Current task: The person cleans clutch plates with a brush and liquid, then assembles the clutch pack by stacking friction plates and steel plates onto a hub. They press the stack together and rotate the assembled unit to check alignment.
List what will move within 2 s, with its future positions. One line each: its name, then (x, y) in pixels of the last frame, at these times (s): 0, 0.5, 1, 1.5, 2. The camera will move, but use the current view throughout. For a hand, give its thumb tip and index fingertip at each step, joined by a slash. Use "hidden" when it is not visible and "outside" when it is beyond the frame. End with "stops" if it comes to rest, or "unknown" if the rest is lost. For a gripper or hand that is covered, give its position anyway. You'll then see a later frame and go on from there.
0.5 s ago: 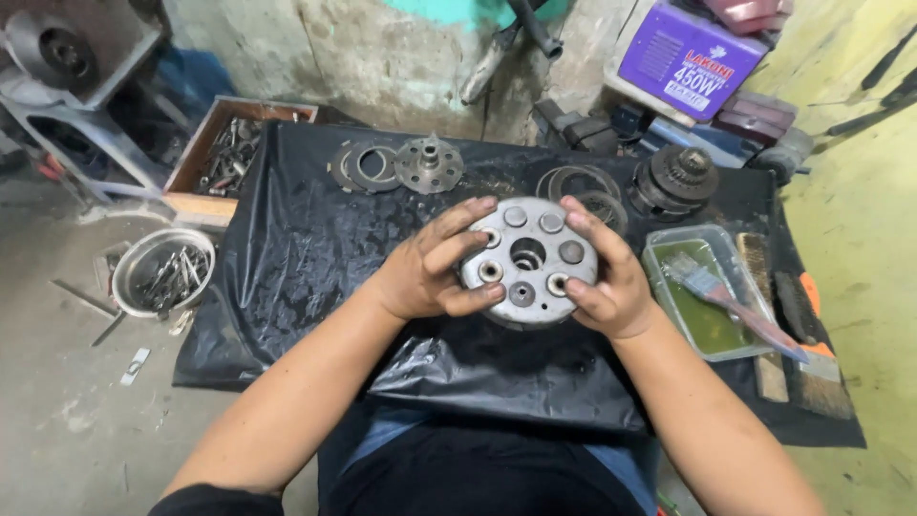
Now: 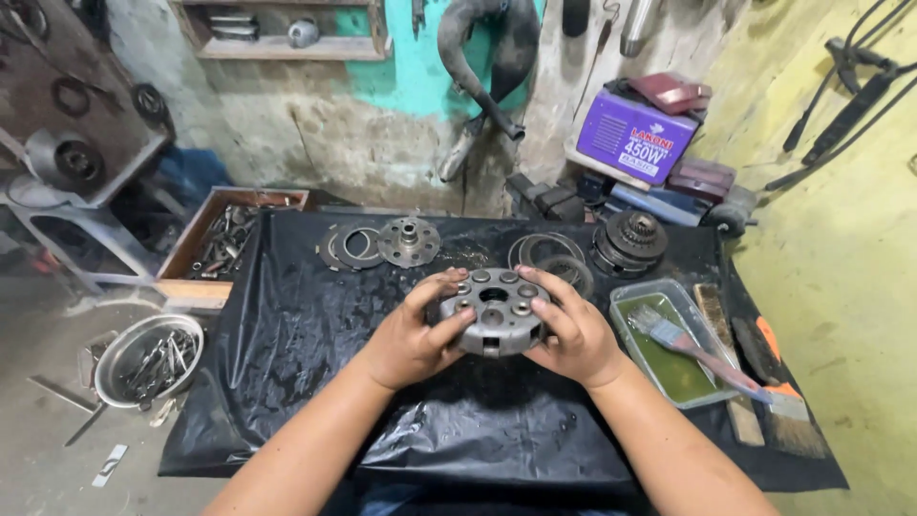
round metal clutch housing: (493, 310) (492, 288) stops
left hand: (472, 341)/(478, 317) (473, 321)/(464, 264) (473, 323)/(463, 266) (475, 322)/(463, 263) (481, 318)/(462, 250)
right hand: (501, 333)/(527, 304) (502, 318)/(526, 266) (500, 322)/(521, 268) (501, 318)/(523, 265) (499, 318)/(524, 258)

